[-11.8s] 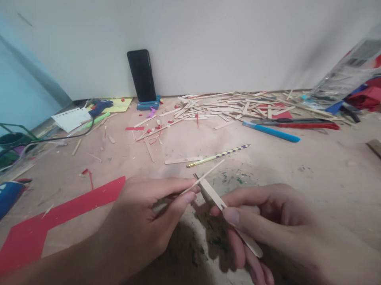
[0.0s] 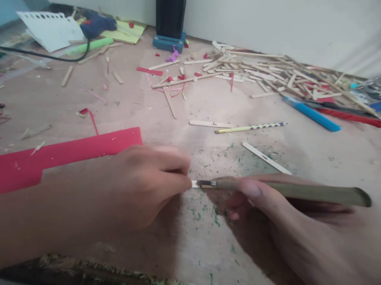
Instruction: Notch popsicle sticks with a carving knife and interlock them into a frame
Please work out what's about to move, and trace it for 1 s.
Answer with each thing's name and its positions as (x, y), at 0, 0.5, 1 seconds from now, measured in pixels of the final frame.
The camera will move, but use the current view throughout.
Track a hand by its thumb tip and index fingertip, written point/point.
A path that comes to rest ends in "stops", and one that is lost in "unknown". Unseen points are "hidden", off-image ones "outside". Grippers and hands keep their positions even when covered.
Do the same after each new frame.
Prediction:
wooden-handled carving knife: (286, 191) (288, 199) hidden
right hand: (270, 178)/(271, 189) (269, 187)/(271, 185) unknown

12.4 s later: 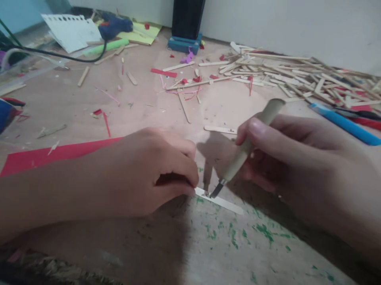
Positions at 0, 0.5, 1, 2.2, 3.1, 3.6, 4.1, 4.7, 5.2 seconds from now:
wooden-handled carving knife: (247, 148) (239, 144) (231, 146) hidden hidden hidden (290, 154) (340, 148) (340, 148)
popsicle stick with side notch: (207, 196) (212, 197) (211, 199) (210, 202) (215, 214) (210, 219) (204, 203) (248, 133) (234, 162)
popsicle stick with center slot: (286, 170) (286, 170) (286, 170) (286, 170) (286, 170) (286, 170) (286, 170) (299, 166) (284, 193)
left hand: (226, 181)/(227, 195) (229, 181)/(231, 197) (229, 180)/(230, 198) (227, 185)/(226, 204) (237, 213)/(239, 229) (225, 213)/(228, 231) (242, 209)/(258, 226) (338, 168)/(296, 153) (290, 180)/(289, 187)
right hand: (273, 127)/(278, 156) (255, 126)/(266, 158) (244, 131)/(266, 164) unknown

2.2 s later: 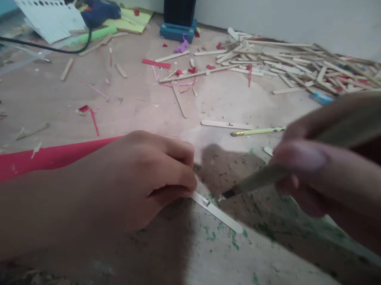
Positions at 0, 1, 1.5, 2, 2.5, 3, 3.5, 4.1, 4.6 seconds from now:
wooden-handled carving knife: hidden hidden hidden (290, 148) (342, 141) stops
popsicle stick with side notch: (205, 203) (212, 216) (207, 221) (198, 206) (245, 128) (230, 160) (242, 151) (236, 160) (236, 153)
popsicle stick with center slot: (286, 163) (286, 163) (286, 163) (286, 163) (301, 162) (285, 191) (278, 190) (268, 188) (270, 188)
left hand: (224, 185)/(224, 205) (235, 215)/(237, 231) (222, 214)/(226, 234) (240, 211)/(257, 227) (346, 163)/(297, 148) (291, 177)/(290, 184) (287, 183)/(278, 187) (271, 192)/(278, 189) (288, 172)/(271, 179)

